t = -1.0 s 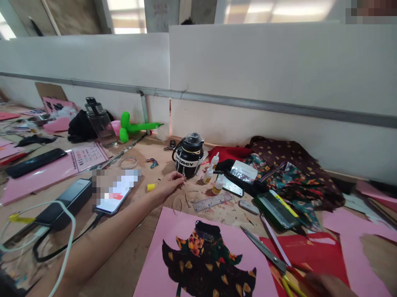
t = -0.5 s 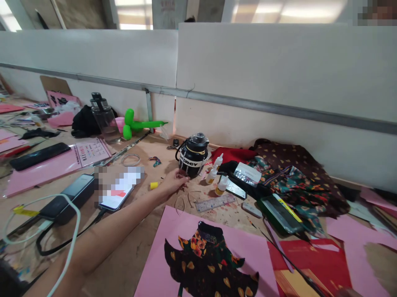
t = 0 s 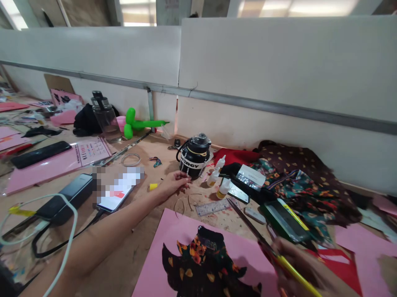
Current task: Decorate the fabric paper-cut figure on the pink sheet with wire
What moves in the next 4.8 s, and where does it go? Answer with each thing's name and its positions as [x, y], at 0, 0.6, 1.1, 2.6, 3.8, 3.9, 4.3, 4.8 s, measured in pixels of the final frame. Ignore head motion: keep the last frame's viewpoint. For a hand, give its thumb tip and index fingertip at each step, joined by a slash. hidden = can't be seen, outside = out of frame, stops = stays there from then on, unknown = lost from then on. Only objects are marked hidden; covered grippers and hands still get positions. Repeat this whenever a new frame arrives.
yellow-handled scissors: [272, 252] [214, 196] [204, 188] [206, 193] [319, 275] stops
red-handled scissors: hidden hidden hidden hidden [291, 238] [291, 238] [280, 243] [279, 250]
thin piece of wire: [189, 185] [185, 183] [185, 181] [186, 182] [210, 230] [212, 240] [208, 254] [209, 257]
left hand: [191, 179]/[189, 179] [187, 179]/[185, 179] [187, 176]/[185, 178] [185, 177]/[186, 179] [214, 233]/[208, 233] [217, 245]/[211, 246] [211, 256]/[207, 263] [211, 257]/[209, 265]
right hand: [269, 262]/[271, 260] [212, 206]/[216, 207] [204, 198]/[211, 207] [203, 202]/[214, 210] [343, 293]/[330, 284] [342, 287]/[332, 274] [325, 280]/[318, 285] [303, 259]/[299, 259]

